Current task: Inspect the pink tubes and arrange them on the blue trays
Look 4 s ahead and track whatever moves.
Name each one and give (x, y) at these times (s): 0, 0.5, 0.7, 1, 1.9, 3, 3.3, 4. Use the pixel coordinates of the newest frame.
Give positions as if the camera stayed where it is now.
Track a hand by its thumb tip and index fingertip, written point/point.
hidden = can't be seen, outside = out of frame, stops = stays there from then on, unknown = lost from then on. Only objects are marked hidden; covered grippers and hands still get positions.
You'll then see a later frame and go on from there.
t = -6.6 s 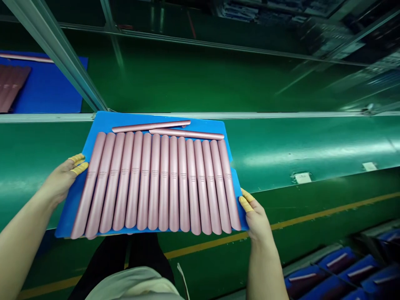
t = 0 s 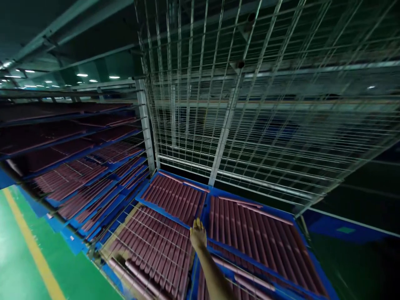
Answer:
right hand: (195, 227)/(197, 220) (181, 228)/(184, 222) (143, 248)/(146, 238) outside unknown

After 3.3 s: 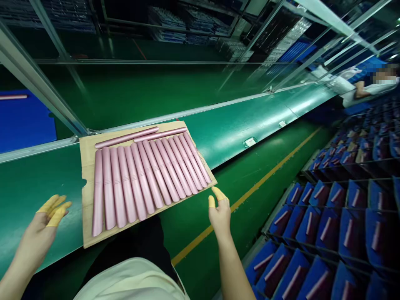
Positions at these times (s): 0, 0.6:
cardboard tray of pink tubes: (145, 178) (155, 174)
left hand: (68, 206)/(69, 199) (89, 176)/(86, 175)
right hand: (211, 198)/(211, 188) (207, 165)/(206, 166)

